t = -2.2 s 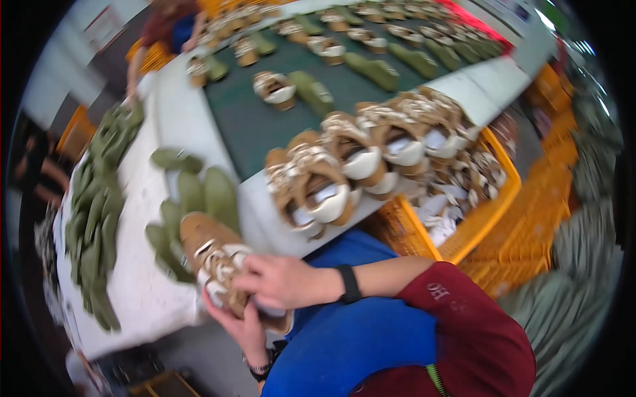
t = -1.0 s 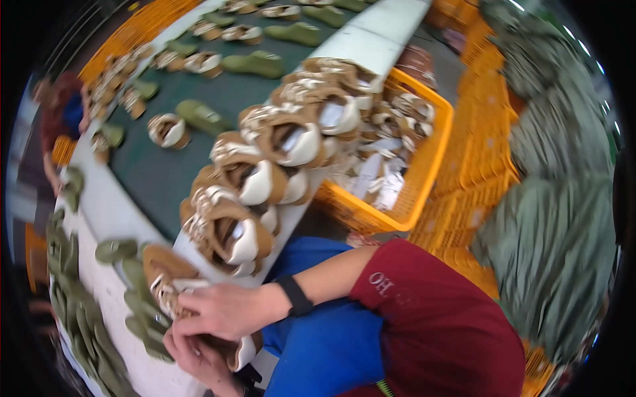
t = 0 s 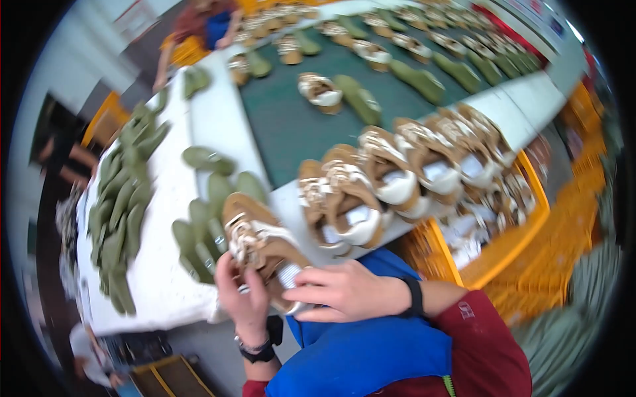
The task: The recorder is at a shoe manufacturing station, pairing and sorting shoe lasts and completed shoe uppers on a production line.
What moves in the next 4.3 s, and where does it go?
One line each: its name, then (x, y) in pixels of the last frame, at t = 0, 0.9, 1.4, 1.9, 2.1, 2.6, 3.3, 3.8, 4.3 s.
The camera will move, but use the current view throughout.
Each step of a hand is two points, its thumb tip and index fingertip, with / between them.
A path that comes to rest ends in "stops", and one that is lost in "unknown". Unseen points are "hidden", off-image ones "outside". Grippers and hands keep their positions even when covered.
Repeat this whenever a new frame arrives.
brown and white sneaker upper: (263, 250) (426, 140) (429, 134) (374, 154) (357, 159) (226, 76) (253, 111) stops
green shoe last: (253, 189) (263, 163) (285, 132) (300, 125) stops
green shoe last: (209, 160) (209, 160) (209, 160) (209, 160) (209, 160) (209, 160) (209, 160) (225, 164) (248, 202)
left hand: (249, 270)/(229, 252) (264, 172)/(252, 157) (293, 137)/(281, 128) (238, 233)/(224, 209) (204, 256)/(184, 247) (198, 276)/(193, 273) (206, 282)/(196, 278) (207, 280)/(198, 276) (192, 252)/(191, 247)
right hand: (304, 316)/(295, 295) (439, 243)/(460, 221) (437, 235)/(459, 215) (426, 230)/(432, 220) (428, 214)/(426, 187) (235, 72)/(242, 65) (218, 138)/(212, 129) (231, 167)/(230, 155) (244, 219)/(249, 199)

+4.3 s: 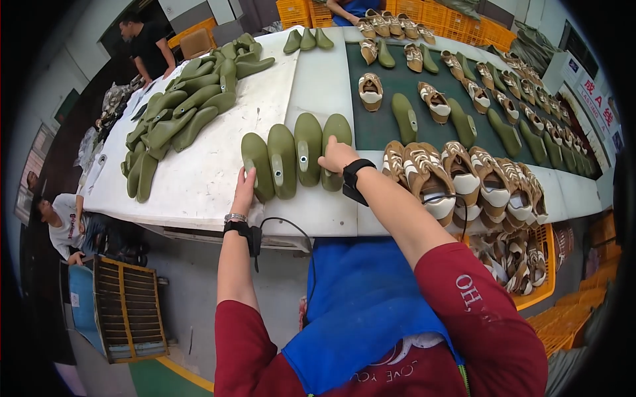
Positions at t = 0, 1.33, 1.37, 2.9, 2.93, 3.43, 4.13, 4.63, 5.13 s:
green shoe last: (336, 149) (325, 151) (323, 152) (328, 150) stops
green shoe last: hidden hidden hidden (151, 132) (151, 132) (173, 137) (160, 152) (207, 103) (301, 95)
green shoe last: (194, 128) (194, 128) (194, 128) (194, 128) (194, 128) (194, 128) (193, 129) (253, 84) (325, 99)
left hand: (252, 169)/(249, 167) (194, 217)/(186, 204) (211, 221)/(203, 208) (134, 169)/(134, 159) (135, 165)/(134, 155) (162, 150)/(156, 139) (151, 165)/(158, 168) (195, 108)/(204, 112) (302, 108)/(298, 113)
right hand: (324, 162)/(335, 149) (313, 175)/(321, 145) (311, 176)/(318, 146) outside outside (194, 146)/(203, 147) (183, 143)/(187, 146) (258, 96)/(263, 105) (326, 106)/(336, 103)

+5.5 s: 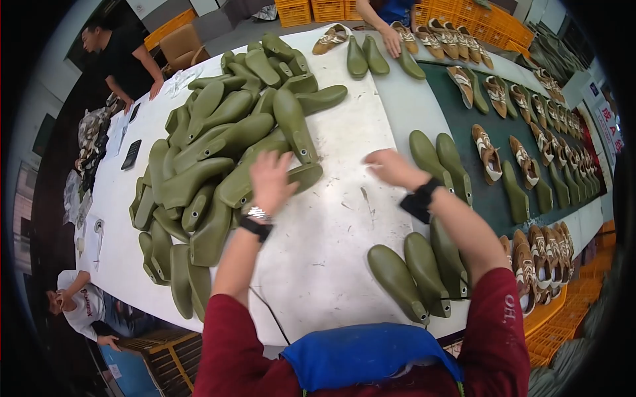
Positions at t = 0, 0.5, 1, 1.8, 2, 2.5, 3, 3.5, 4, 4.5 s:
green shoe last: (243, 182) (269, 194) (304, 204) (348, 106) (356, 96) stops
green shoe last: (303, 178) (295, 219) (384, 191) (384, 191) (384, 191) (384, 191) (384, 191) (402, 195) (413, 164) (421, 171)
green shoe last: (294, 124) (294, 124) (294, 124) (372, 101) (381, 99) stops
green shoe last: (196, 181) (196, 181) (196, 181) (196, 181) (196, 181) (213, 205) (282, 193) (341, 175) (367, 175) (367, 175)
green shoe last: hidden (266, 154) (266, 154) (266, 154) (269, 152) (275, 146) (364, 175) (393, 187) stops
green shoe last: (237, 136) (237, 136) (237, 136) (237, 136) (237, 136) (237, 136) (237, 136) (237, 136) (237, 136) (303, 182)
left hand: (297, 185)/(293, 158) (265, 221)/(252, 194) (299, 227)/(284, 208) (342, 115)/(321, 102) (308, 135)/(303, 121) (203, 225)/(192, 199) (283, 185)/(281, 182) (353, 207)/(328, 189) (351, 199)/(333, 171) (323, 188)/(306, 175)
right hand: (374, 168)/(368, 162) (329, 215)/(325, 205) (343, 194)/(336, 174) (364, 114)/(369, 114) (352, 120)/(351, 113) (246, 188)/(251, 178) (352, 216)/(351, 214) (384, 227)/(396, 196) (414, 184)/(412, 164) (341, 200)/(337, 181)

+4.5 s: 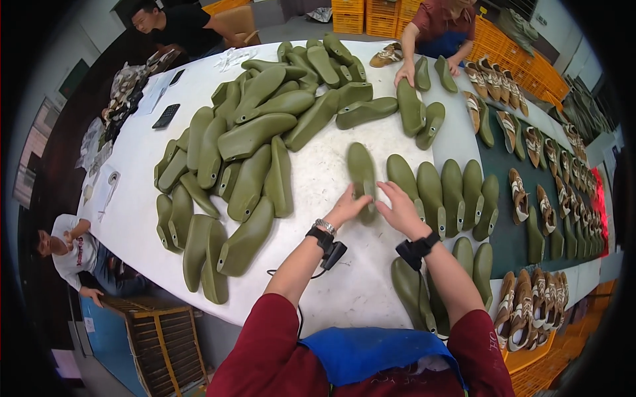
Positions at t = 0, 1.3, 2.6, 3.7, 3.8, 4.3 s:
green shoe last: (362, 179) (375, 187) (386, 181) (383, 190) stops
green shoe last: (246, 236) (246, 236) (270, 248) (389, 287) stops
green shoe last: (215, 263) hidden hidden (209, 255) (216, 251) (330, 283)
left hand: (364, 192)/(348, 176) (286, 199)/(270, 171) (268, 229)/(270, 204) (211, 256)/(202, 245) (216, 257)/(205, 244) (335, 292)/(325, 261)
right hand: (381, 206)/(381, 187) (381, 200)/(382, 188) (382, 198)/(385, 185) (382, 300)/(385, 279) (382, 300)/(387, 279) (380, 292)/(389, 274)

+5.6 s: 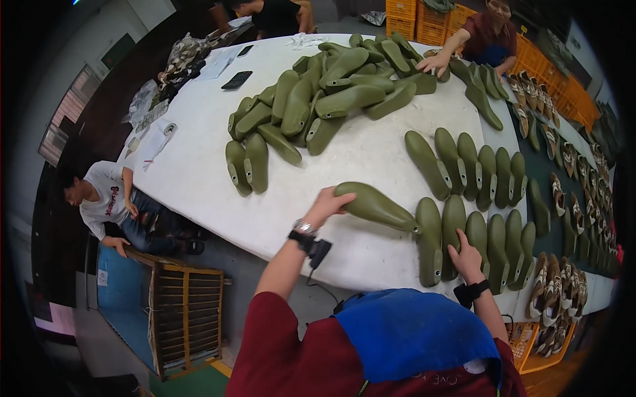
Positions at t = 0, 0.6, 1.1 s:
green shoe last: (376, 206) (387, 171) (387, 171)
left hand: (353, 195)/(353, 194) (253, 177)/(238, 177) (255, 171)/(243, 177)
right hand: (451, 248)/(461, 229) (410, 188)/(412, 185) (292, 164)/(300, 153)

